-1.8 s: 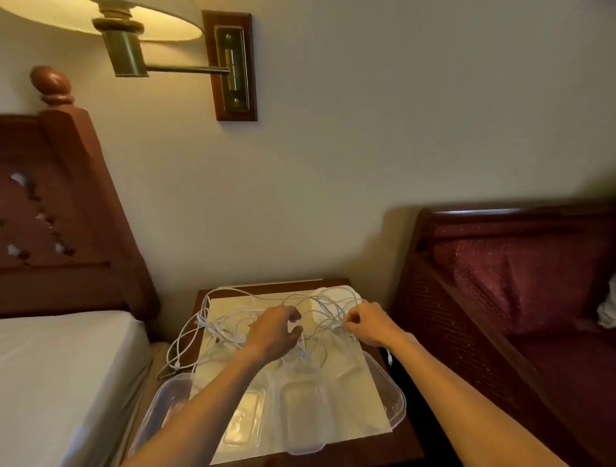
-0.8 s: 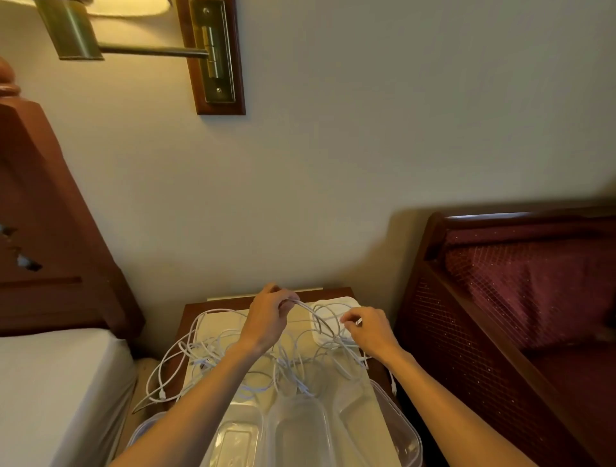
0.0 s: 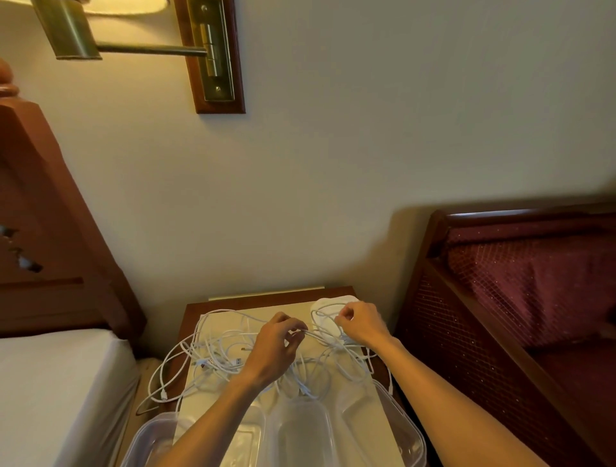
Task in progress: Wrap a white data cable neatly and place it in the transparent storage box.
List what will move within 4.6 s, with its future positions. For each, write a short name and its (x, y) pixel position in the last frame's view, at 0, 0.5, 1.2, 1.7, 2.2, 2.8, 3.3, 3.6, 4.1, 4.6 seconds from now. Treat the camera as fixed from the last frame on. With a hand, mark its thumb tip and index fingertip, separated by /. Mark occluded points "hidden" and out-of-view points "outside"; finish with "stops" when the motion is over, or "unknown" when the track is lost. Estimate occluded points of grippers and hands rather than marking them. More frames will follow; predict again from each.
white data cable: (313, 330) (314, 281) (303, 258) (313, 271) (305, 303) (264, 179) (264, 127) (279, 204) (294, 207) (260, 180)
left hand: (303, 331)/(310, 326) (297, 292)/(304, 265) (286, 252)/(297, 251) (308, 321)/(305, 311) (298, 287)/(300, 296) (248, 161)/(259, 171) (228, 112)/(241, 132) (257, 255)/(259, 276) (278, 170)/(277, 205) (248, 135)/(257, 166)
right hand: (338, 316)/(341, 325) (323, 278)/(320, 285) (337, 276)/(328, 278) (344, 242)/(334, 259) (313, 326)/(312, 330) (322, 298)/(330, 267) (300, 213)/(290, 233) (346, 141)/(321, 161) (323, 216)/(312, 221) (242, 248)/(249, 248)

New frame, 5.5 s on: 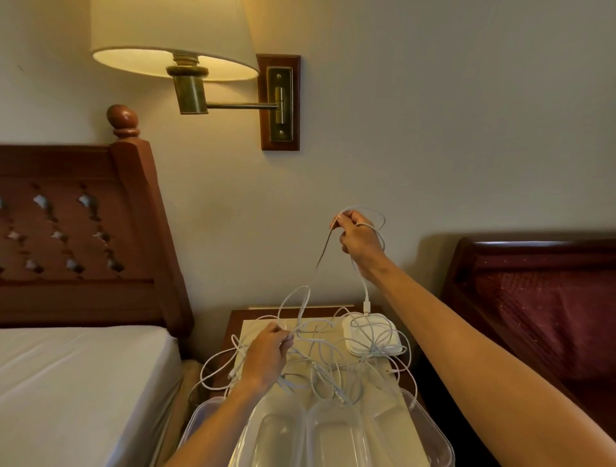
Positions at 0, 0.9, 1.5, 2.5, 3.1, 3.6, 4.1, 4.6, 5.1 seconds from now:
white data cable: (337, 236) (342, 189) (339, 249) (365, 216) (344, 195) (356, 201) (369, 221) (375, 214) (370, 191)
left hand: (292, 338)/(295, 339) (312, 231)/(327, 235) (278, 257)/(290, 224) (353, 255)/(347, 270) (348, 230)/(341, 214) (331, 246)/(329, 257) (376, 215)/(362, 233) (367, 169)/(351, 190) (321, 219)/(317, 231)
right hand: (341, 215)/(333, 223) (351, 164)/(343, 172) (367, 217)/(359, 235) (413, 158)/(396, 163) (396, 160)/(378, 169) (435, 146)/(414, 146) (373, 199)/(358, 214) (380, 186)/(371, 203) (415, 160)/(421, 167)

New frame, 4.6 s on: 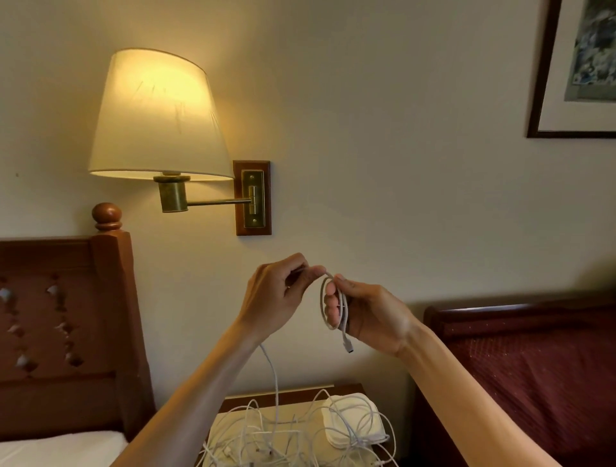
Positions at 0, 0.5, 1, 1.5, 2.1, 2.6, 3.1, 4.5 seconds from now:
white data cable: (330, 303) (327, 281) (330, 279) (349, 284) (321, 309) (314, 312) (342, 278) (310, 299)
left hand: (321, 266)/(310, 281) (286, 308)/(284, 317) (275, 291)/(278, 305) (343, 343)/(311, 367) (317, 274)/(312, 282) (309, 277)/(317, 300) (294, 333)/(288, 356) (298, 266)/(304, 295)
right hand: (332, 279)/(325, 295) (361, 254)/(364, 261) (362, 253)/(368, 267) (354, 246)/(342, 259) (330, 276)/(325, 303) (329, 277)/(327, 288) (353, 246)/(353, 259) (324, 275)/(310, 289)

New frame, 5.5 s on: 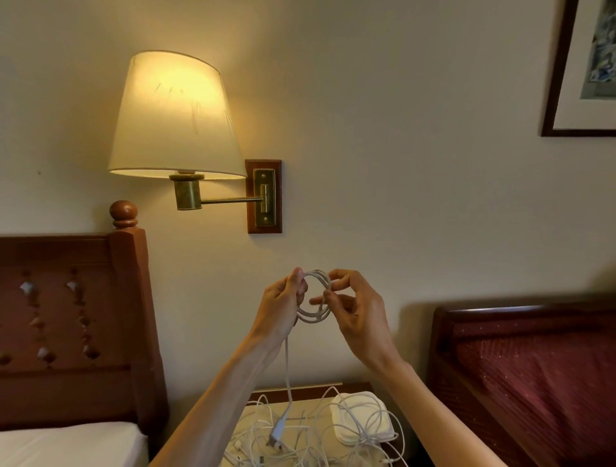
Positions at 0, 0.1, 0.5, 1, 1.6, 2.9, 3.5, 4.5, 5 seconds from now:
white data cable: (312, 299) (309, 298) (306, 302) (321, 312) (337, 299) (321, 304) (323, 307) (363, 425) outside
left hand: (298, 267)/(304, 299) (294, 265)/(300, 296) (289, 269)/(296, 299) (305, 284)/(321, 303) (273, 358)/(276, 360) (306, 293)/(316, 295) (312, 299)/(299, 320) (326, 447)/(323, 436) outside
right hand: (325, 292)/(328, 289) (325, 295)/(324, 289) (326, 330)/(314, 308) (334, 286)/(328, 299) (346, 276)/(339, 291) (334, 275)/(320, 299) (339, 279)/(324, 301) (368, 415)/(362, 433) outside

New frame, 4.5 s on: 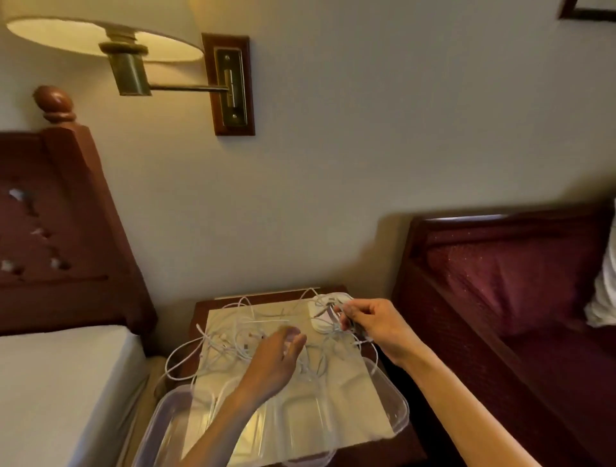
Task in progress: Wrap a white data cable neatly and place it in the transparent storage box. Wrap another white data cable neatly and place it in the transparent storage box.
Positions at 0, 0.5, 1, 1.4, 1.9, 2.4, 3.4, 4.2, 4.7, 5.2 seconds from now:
white data cable: (339, 316) (360, 392) (355, 397) (357, 396) (359, 395) (359, 395) hidden hidden hidden hidden
white data cable: hidden hidden hidden hidden hidden (311, 284) (291, 213) (271, 221) (297, 184) (243, 202)
left hand: (304, 334)/(301, 327) (319, 431)/(317, 404) (318, 428)/(315, 406) (308, 374)/(310, 374) (301, 317)/(309, 296) (297, 299)/(300, 296) (259, 216)/(279, 209) (266, 177)/(271, 183) (241, 225)/(249, 237) (229, 99)/(242, 106)
right hand: (344, 307)/(337, 322) (357, 399)/(359, 408) (359, 404)/(360, 416) (341, 370)/(337, 367) (338, 310)/(333, 314) (325, 290)/(322, 299) (308, 209)/(301, 227) (296, 192)/(278, 198) (357, 145)/(344, 154) (242, 230)/(232, 239)

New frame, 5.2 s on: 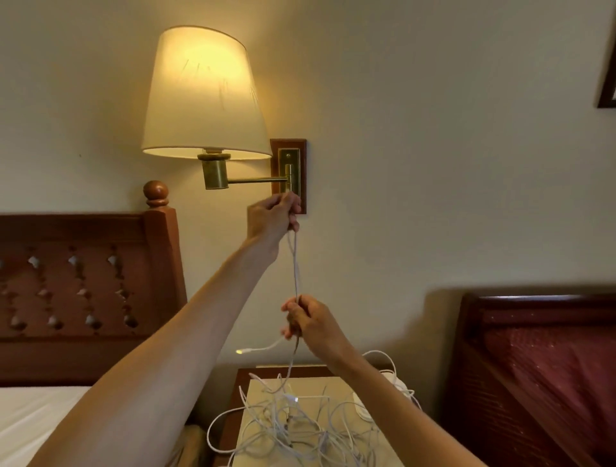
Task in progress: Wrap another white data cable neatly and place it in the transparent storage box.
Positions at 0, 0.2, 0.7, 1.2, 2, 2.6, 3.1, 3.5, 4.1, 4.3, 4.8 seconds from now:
white data cable: (295, 279) (286, 276) (315, 265) (339, 270) (352, 267) (363, 269) (363, 248) (383, 232) (353, 262) (342, 264) (357, 257)
left hand: (290, 194)/(300, 199) (260, 213)/(263, 227) (307, 267)/(311, 269) (335, 273)/(342, 270) (305, 309)/(305, 324) (359, 238)/(348, 257) (337, 234)/(328, 261) (340, 309)/(341, 329) (344, 228)/(333, 239) (333, 227)/(329, 243) (336, 333)/(330, 359)
right hand: (293, 304)/(283, 312) (327, 296)/(314, 312) (333, 240)/(327, 263) (355, 256)/(352, 279) (414, 244)/(417, 249) (371, 255)/(349, 273) (382, 223)/(390, 229) (394, 199)/(389, 208) (352, 234)/(330, 257) (349, 237)/(326, 258) (361, 218)/(345, 234)

